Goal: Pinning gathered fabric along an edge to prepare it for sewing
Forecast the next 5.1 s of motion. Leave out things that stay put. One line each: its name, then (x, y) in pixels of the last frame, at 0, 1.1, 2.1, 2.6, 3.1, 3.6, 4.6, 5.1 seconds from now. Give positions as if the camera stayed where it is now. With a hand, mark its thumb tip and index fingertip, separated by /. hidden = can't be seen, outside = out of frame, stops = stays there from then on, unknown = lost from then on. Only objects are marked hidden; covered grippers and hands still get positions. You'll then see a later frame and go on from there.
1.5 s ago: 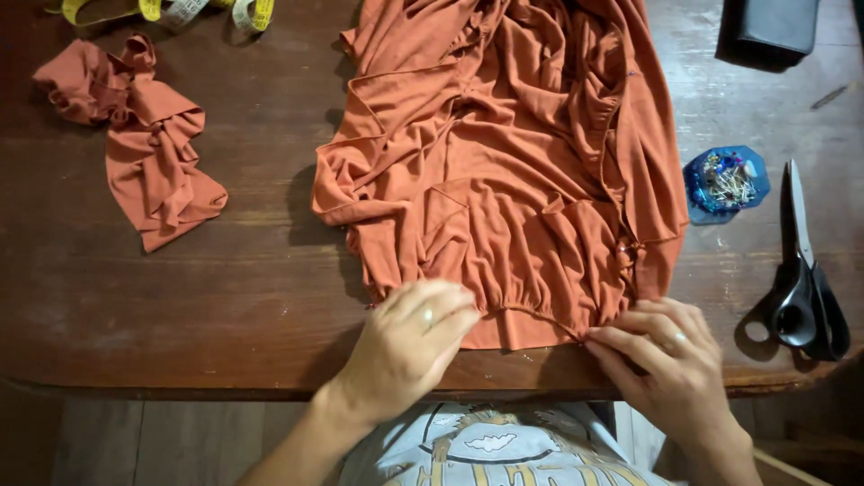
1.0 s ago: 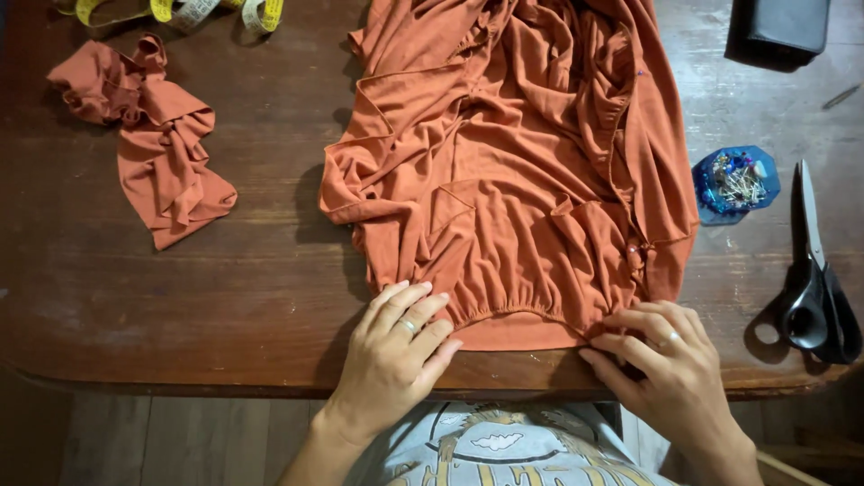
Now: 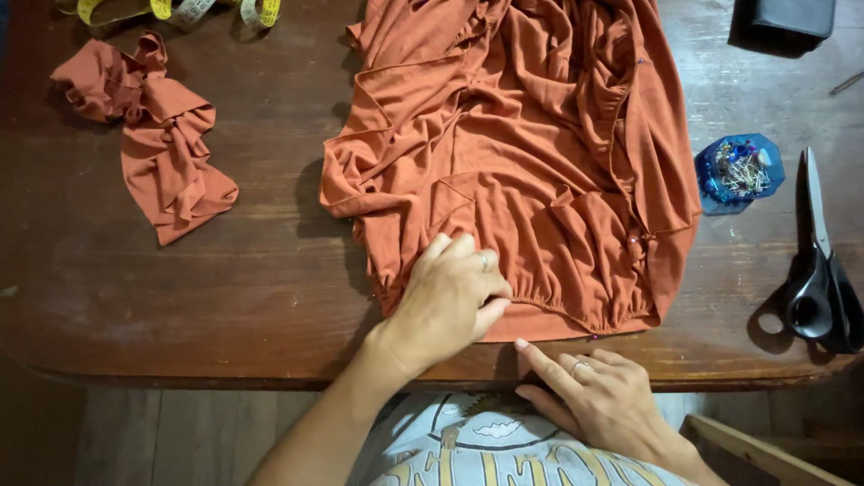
left hand: (510, 296)/(501, 300) (504, 297)/(492, 302) (514, 338)/(501, 336) (507, 342)/(501, 337) (511, 345)/(497, 343) (509, 348)/(501, 347) (488, 355)/(500, 345) (492, 354)/(508, 340)
right hand: (520, 387)/(523, 339) (514, 389)/(517, 340) (513, 390)/(518, 341) (515, 389)/(519, 342) (542, 363)/(542, 353) (542, 350)/(536, 338) (551, 327)/(541, 307) (566, 346)/(564, 332)

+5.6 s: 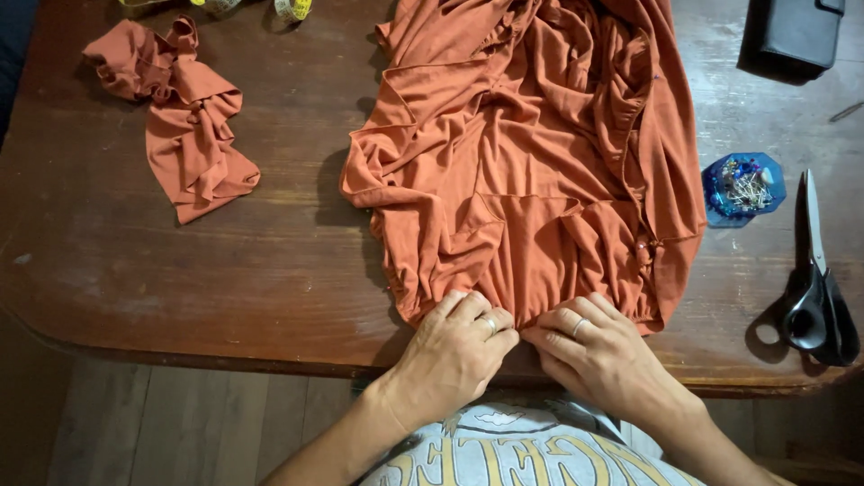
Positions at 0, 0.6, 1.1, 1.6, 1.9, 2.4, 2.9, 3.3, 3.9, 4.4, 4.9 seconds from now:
left hand: (506, 341)/(511, 337) (489, 328)/(482, 320) (496, 334)/(488, 331) (511, 350)/(509, 340) (513, 349)/(511, 339) (508, 349)/(505, 343) (507, 348)/(507, 342) (510, 358)/(507, 347) (509, 354)/(517, 340) stops
right hand: (536, 346)/(527, 333) (533, 355)/(521, 335) (533, 355)/(522, 334) (535, 353)/(525, 335) (546, 342)/(540, 324) (560, 349)/(540, 319) (550, 355)/(550, 330) (557, 359)/(545, 339) (808, 190)/(799, 194) (767, 202)/(775, 201) (686, 300)/(668, 284)

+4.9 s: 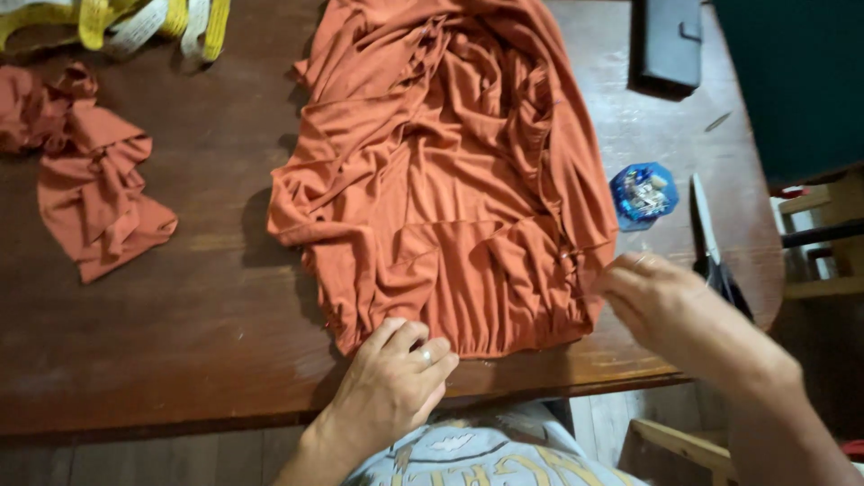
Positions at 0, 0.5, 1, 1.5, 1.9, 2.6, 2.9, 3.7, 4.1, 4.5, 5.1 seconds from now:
sewing pin: hidden (543, 308) (475, 356) (459, 350) (456, 351) (456, 347) hidden hidden hidden hidden (458, 390)
left hand: (447, 372)/(449, 365) (443, 368)/(445, 364) (436, 375)/(440, 363) (444, 373)/(439, 366) (441, 372)/(440, 360) (448, 347)/(443, 362) (440, 345)/(437, 354) (442, 349)/(435, 358) (441, 353)/(432, 362) stops
right hand: (603, 302)/(587, 289) (563, 312)/(553, 300) (486, 359)/(489, 351) (470, 353)/(469, 346) (467, 352)/(467, 345) (465, 352)/(465, 340) (465, 351)/(464, 339) (463, 358)/(459, 346) (469, 361)/(471, 350) (465, 380)/(469, 369) (462, 397)/(463, 381)

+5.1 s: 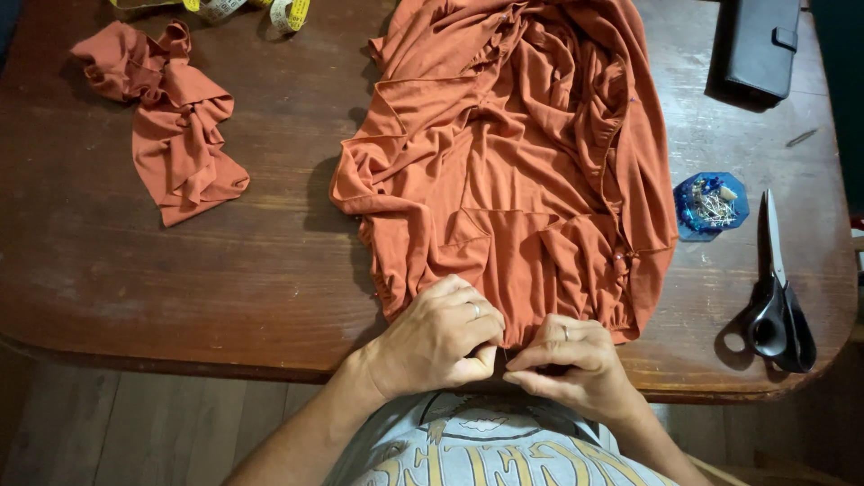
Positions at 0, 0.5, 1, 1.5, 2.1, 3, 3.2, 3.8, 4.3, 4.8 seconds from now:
orange gathered garment: (509, 173) (510, 172) (510, 170) (509, 171) (512, 171) (515, 166) (510, 165) (521, 118) (493, 188) (490, 167)
sewing pin: (502, 373) (500, 361) (499, 354) (510, 332) (512, 329) hidden hidden hidden (311, 317) (311, 317)
left hand: (489, 337)/(479, 342) (486, 335)/(474, 343) (488, 336)/(481, 344) (490, 334)/(494, 335) (494, 330)/(494, 333) (507, 326)/(505, 330) (500, 321)/(497, 329) (309, 248)/(327, 241) (322, 363)/(337, 334) (458, 284)/(448, 235)
right hand: (506, 379)/(508, 364) (499, 376)/(504, 364) (499, 366)/(508, 352) (515, 339)/(516, 325) (516, 337)/(514, 317) (611, 150)/(647, 131) (599, 99)/(633, 101) (817, 50)/(816, 6) (701, 312)/(711, 302) (612, 297)/(600, 271)

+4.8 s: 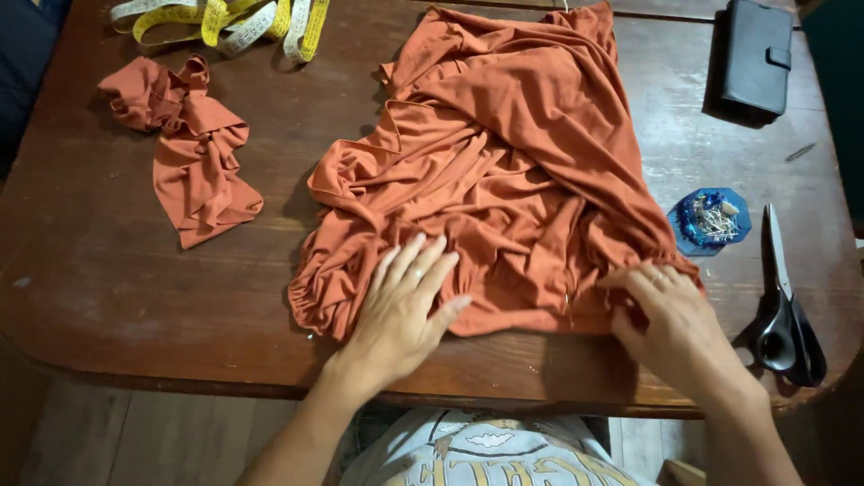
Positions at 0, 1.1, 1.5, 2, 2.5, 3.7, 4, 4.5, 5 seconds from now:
orange gathered garment: (494, 186) (486, 168) (492, 192) (493, 192) (494, 196) (500, 199) stops
left hand: (466, 300)/(455, 252) (452, 252)/(448, 247) (463, 339)/(456, 335) (436, 347)/(433, 350) (533, 336)/(531, 281) (550, 361)/(553, 322) (518, 338)/(529, 310) (509, 324)/(508, 313) (505, 311)/(497, 316)
right hand: (618, 311)/(604, 285) (630, 233)/(620, 226) (605, 342)/(594, 325) (616, 335)/(609, 310) (609, 303)/(605, 295) (606, 353)/(619, 354) (589, 363)/(591, 357) (575, 365)/(580, 361) (572, 366)/(571, 361)

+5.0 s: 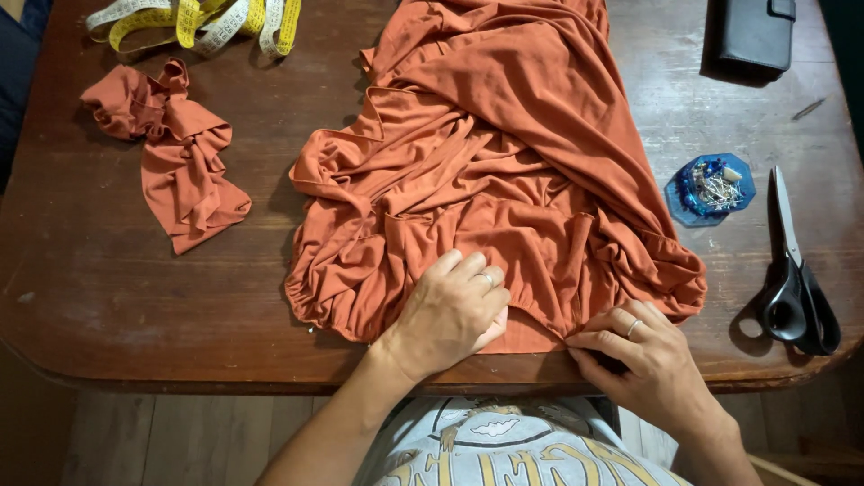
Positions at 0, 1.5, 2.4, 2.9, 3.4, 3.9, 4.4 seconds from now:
left hand: (500, 296)/(491, 302) (499, 311)/(485, 306) (494, 275)/(498, 281) (502, 302)/(484, 302) (495, 301)/(485, 305) (498, 306)/(492, 318) (500, 338)/(492, 343)
right hand: (572, 348)/(570, 342) (583, 364)/(576, 352) (587, 366)/(581, 359) (587, 366)/(582, 360) (587, 365)/(580, 357) (581, 367)/(575, 359) (560, 359)/(571, 350)

